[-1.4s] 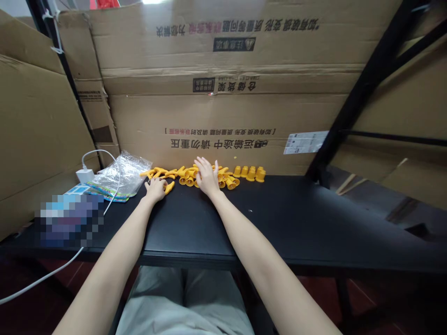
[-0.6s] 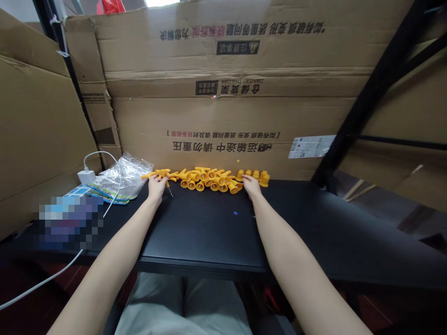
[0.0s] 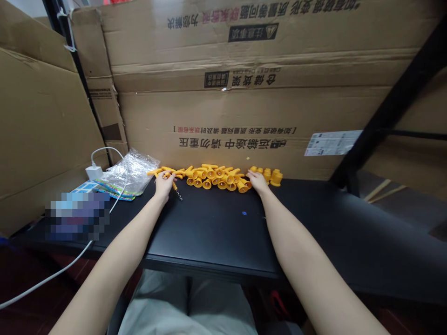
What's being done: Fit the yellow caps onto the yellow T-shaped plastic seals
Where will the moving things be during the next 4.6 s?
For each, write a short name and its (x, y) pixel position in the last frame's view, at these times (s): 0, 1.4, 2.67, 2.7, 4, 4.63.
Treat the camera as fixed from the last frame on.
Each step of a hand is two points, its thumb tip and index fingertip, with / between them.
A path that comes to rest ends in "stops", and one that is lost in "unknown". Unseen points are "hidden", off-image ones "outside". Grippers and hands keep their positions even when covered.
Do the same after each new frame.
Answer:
yellow T-shaped plastic seal: (172, 183) (183, 182) (189, 184) stops
yellow plastic cap: (252, 171) (209, 185) stops
left hand: (175, 174)/(171, 171) (181, 186)/(182, 182) (186, 188)/(187, 184) stops
right hand: (246, 172)/(245, 170) (213, 191)/(206, 182) (212, 177)/(210, 184) (211, 178)/(209, 183) (210, 176)/(208, 192) (214, 174)/(210, 191)

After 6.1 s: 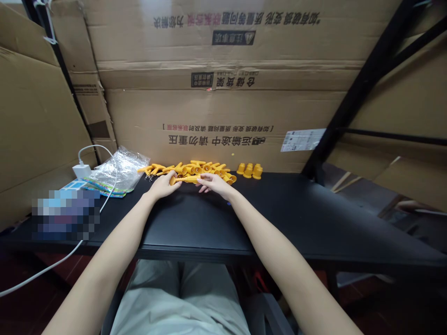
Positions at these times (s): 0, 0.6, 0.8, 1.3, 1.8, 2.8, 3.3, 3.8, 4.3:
yellow T-shaped plastic seal: (178, 180) (179, 180) (178, 178) (210, 151) (207, 165) hidden hidden hidden hidden
yellow plastic cap: (196, 180) (195, 179) (195, 177) (220, 161) (217, 171) hidden hidden hidden hidden
yellow T-shaped plastic seal: hidden hidden hidden (145, 169) (145, 169) (150, 169) (160, 176) (170, 182) (173, 186)
yellow plastic cap: hidden hidden hidden (258, 168) (258, 168) (258, 168) (258, 168) (263, 167) (219, 160)
left hand: (181, 182)/(177, 180) (177, 185)/(177, 179) (178, 183)/(177, 172) (162, 181)/(160, 172) (161, 182)/(159, 177) (151, 171)/(153, 170) (172, 187)/(175, 184) (166, 185)/(172, 177) (170, 189)/(171, 186)
right hand: (196, 180)/(195, 178) (196, 180)/(197, 176) (196, 178)/(198, 172) (219, 166)/(216, 157) (212, 170)/(211, 161) unknown

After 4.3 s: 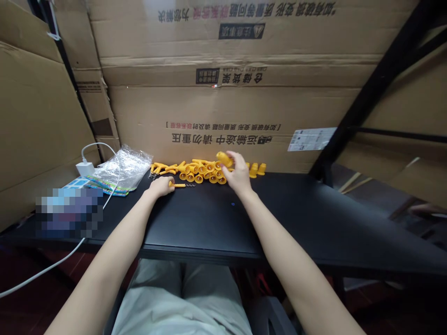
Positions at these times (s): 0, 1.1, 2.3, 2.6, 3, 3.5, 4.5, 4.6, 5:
yellow T-shaped plastic seal: (175, 185) (177, 180) (177, 181) (177, 181) (181, 181) stops
yellow plastic cap: (224, 159) (207, 179) (207, 180) (205, 180) (202, 182) (201, 180) stops
left hand: (172, 188)/(174, 185) (176, 185)/(177, 179) (175, 186)/(176, 181) (176, 186)/(176, 181) (181, 186)/(182, 180) (179, 185)/(181, 180) stops
right hand: (223, 164)/(223, 153) (207, 183)/(203, 177) (207, 184)/(201, 177) (205, 185)/(200, 177) (203, 184)/(195, 178) (204, 185)/(200, 175) (203, 176)/(205, 181) (205, 170)/(207, 186) (202, 179)/(204, 175)

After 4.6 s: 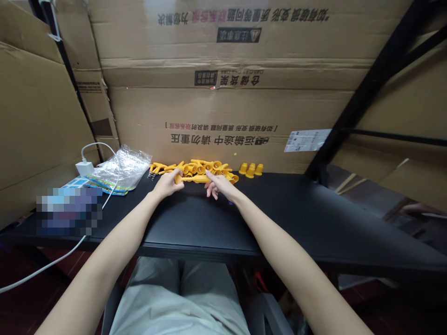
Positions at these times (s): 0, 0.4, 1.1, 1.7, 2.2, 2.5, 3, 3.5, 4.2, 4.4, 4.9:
yellow T-shaped plastic seal: (182, 179) (180, 178) (182, 178) (180, 178) (181, 178) (180, 178) (181, 179) (182, 178) (203, 155) (226, 146) (220, 162)
yellow plastic cap: (200, 179) (200, 177) (201, 178) (199, 178) (199, 177) (200, 177) (200, 178) (202, 178) (220, 163) (242, 158) (229, 168)
left hand: (180, 184)/(182, 177) (179, 182)/(180, 176) (180, 183)/(182, 176) (180, 182)/(181, 176) (185, 182)/(180, 177) (185, 182)/(180, 178) (186, 182)/(181, 177) (187, 182)/(182, 175) (186, 178)/(181, 162) (180, 179)/(181, 175) (181, 182)/(181, 184)
right hand: (203, 171)/(205, 186) (200, 179)/(202, 175) (202, 170)/(207, 185) (200, 179)/(206, 179) (201, 175)/(201, 176) (200, 178)/(201, 176) (201, 172)/(205, 182) (203, 169)/(203, 179) (223, 158)/(223, 162) (234, 157)/(242, 157) (225, 166)/(228, 160)

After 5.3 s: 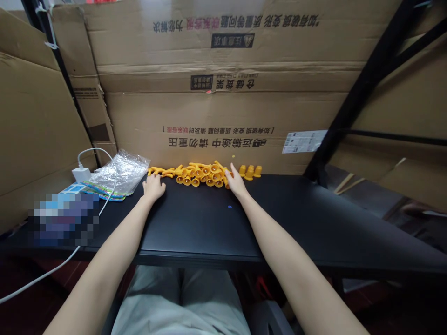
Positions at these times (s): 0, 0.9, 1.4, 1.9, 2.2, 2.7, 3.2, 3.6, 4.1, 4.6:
yellow T-shaped plastic seal: hidden hidden hidden hidden (154, 171) (153, 160) (159, 183) (162, 185) (168, 183) (167, 182)
yellow plastic cap: hidden hidden hidden hidden hidden (254, 170) (254, 170) (254, 170) (241, 160) (198, 178)
left hand: (163, 183)/(164, 179) (177, 176)/(180, 168) (184, 172)/(189, 164) (174, 174)/(179, 168) (164, 179)/(167, 175) (158, 161)/(150, 154) (161, 182)/(159, 171) (160, 187)/(162, 182) (168, 186)/(169, 181) (167, 186)/(169, 180)
right hand: (224, 170)/(229, 162) (227, 171)/(229, 165) (226, 171)/(228, 166) (226, 172)/(227, 166) (226, 172)/(227, 167) (255, 177)/(254, 172) (243, 179)/(242, 175) (242, 178)/(242, 175) (235, 162)/(245, 156) (203, 183)/(197, 174)

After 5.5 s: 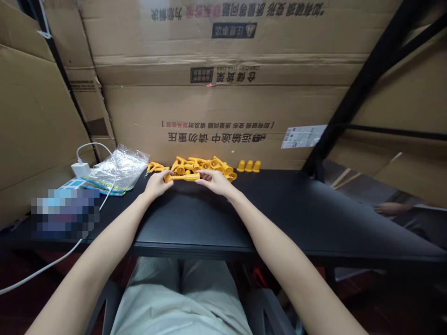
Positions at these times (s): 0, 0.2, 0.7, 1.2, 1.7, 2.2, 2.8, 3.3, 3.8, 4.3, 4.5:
right hand: (195, 181)/(194, 176) (194, 176)/(196, 184) (195, 182)/(195, 173) (194, 177)/(195, 179) (193, 181)/(196, 173) (195, 169)/(200, 182) (192, 179)/(197, 180) (193, 173)/(200, 184) (193, 183)/(194, 173) (194, 173)/(201, 185) (194, 170)/(199, 185)

